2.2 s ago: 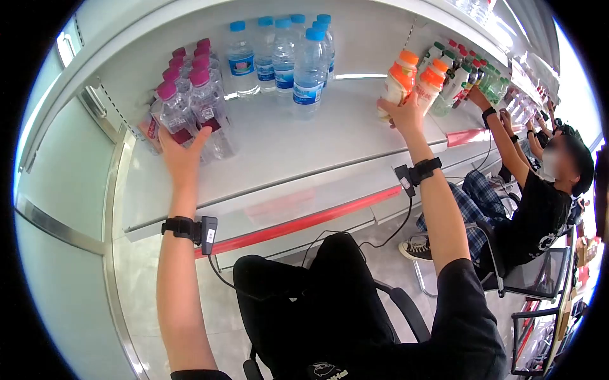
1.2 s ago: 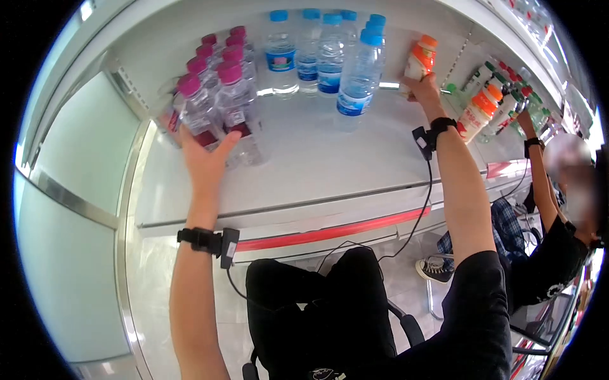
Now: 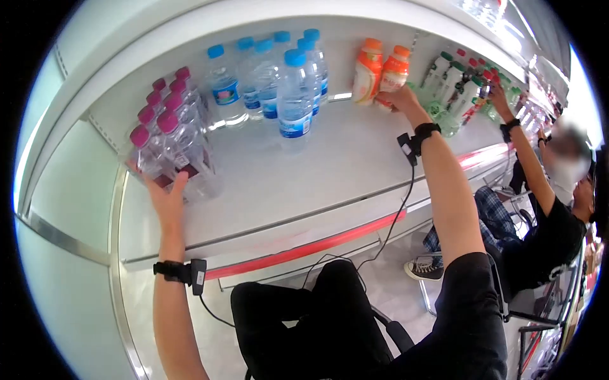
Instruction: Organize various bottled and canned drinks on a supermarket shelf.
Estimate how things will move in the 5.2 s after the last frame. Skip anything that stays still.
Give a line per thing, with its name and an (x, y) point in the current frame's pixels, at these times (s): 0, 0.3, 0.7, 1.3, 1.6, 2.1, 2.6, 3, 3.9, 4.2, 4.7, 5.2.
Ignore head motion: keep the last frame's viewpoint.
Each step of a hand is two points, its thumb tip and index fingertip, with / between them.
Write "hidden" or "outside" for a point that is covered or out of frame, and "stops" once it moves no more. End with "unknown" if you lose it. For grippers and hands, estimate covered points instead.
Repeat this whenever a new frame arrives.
orange drink bottle: (393, 77) (391, 73) (407, 74) stops
blue-capped water bottle: (295, 99) (295, 99) (295, 99) (293, 101) (295, 100) (350, 103) (373, 87) (395, 80) (399, 77) (403, 79) stops
left hand: (185, 170)/(152, 156) (184, 169)/(154, 153) (160, 180)/(128, 171) (300, 132)/(270, 108) (312, 131)/(288, 112) (357, 136)/(337, 115) (376, 117)/(359, 99) (398, 107)/(385, 89) (402, 105)/(383, 81) (401, 106)/(381, 77) (403, 106)/(382, 78) (405, 106)/(390, 92)
right hand: (375, 94)/(383, 87) (375, 88)/(380, 85) (392, 126)/(400, 130) (398, 132)/(402, 140) stops

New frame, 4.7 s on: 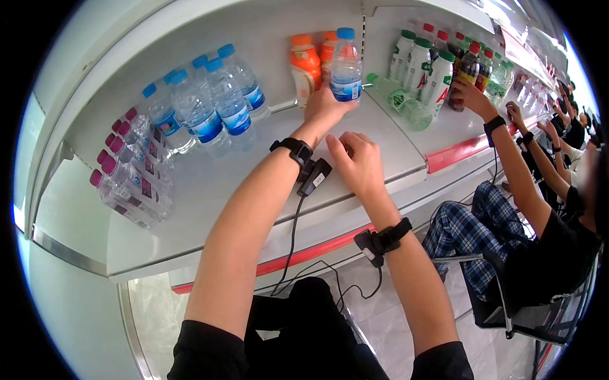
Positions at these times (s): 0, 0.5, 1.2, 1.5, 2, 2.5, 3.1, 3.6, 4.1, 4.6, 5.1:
blue-capped water bottle: (229, 101) (229, 101) (229, 101) (229, 101) (229, 101) (229, 101) (229, 101) (229, 101) (231, 100) (280, 82) (281, 72)
blue-capped water bottle: (245, 81) (245, 81) (245, 81) (245, 81) (245, 81) (245, 81) (245, 81) (245, 81) (245, 81) (240, 85) (225, 101)
left hand: (355, 103)/(329, 75) (356, 102)/(340, 89) (341, 98)/(322, 95) (273, 101)/(254, 93) (253, 115)/(213, 102) (318, 206)/(323, 197) (351, 231)/(352, 223) (300, 183)/(280, 162) (246, 103)/(208, 74) (289, 85)/(260, 58) (285, 86)/(265, 53)
right hand: (330, 137)/(341, 148) (330, 136)/(342, 145) (336, 131)/(346, 145) (338, 130)/(349, 145) (339, 129)/(350, 147) (347, 125)/(351, 143) (348, 127)/(350, 145) (353, 126)/(353, 144) (353, 127)/(352, 145) stops

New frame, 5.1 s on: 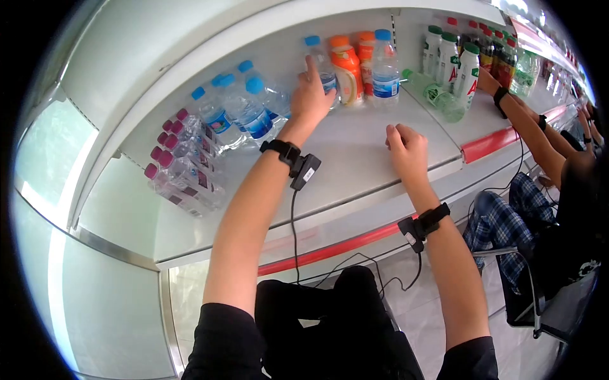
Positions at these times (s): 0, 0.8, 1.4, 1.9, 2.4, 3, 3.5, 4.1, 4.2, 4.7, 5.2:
blue-capped water bottle: (323, 72) (276, 80) stops
blue-capped water bottle: (273, 100) (259, 161) (259, 121) (250, 99) (208, 116) stops
blue-capped water bottle: (247, 111) (247, 111) (247, 111) (247, 111) (247, 111) (307, 94) (302, 91) (281, 99) (266, 101) stops
left hand: (328, 85)/(307, 56) (253, 202)/(247, 196) (248, 204)/(244, 207) (250, 205)/(246, 208) (251, 204)/(247, 207) (255, 204)/(251, 206) stops
right hand: (390, 123)/(394, 139) (329, 150)/(316, 121) (293, 117)/(303, 86) (288, 89)/(308, 68) (258, 108)/(281, 88) (305, 103)/(339, 78) (313, 93)/(337, 65) (306, 94)/(343, 69) (306, 90)/(341, 65) (247, 97)/(264, 66) (262, 109)/(273, 85)

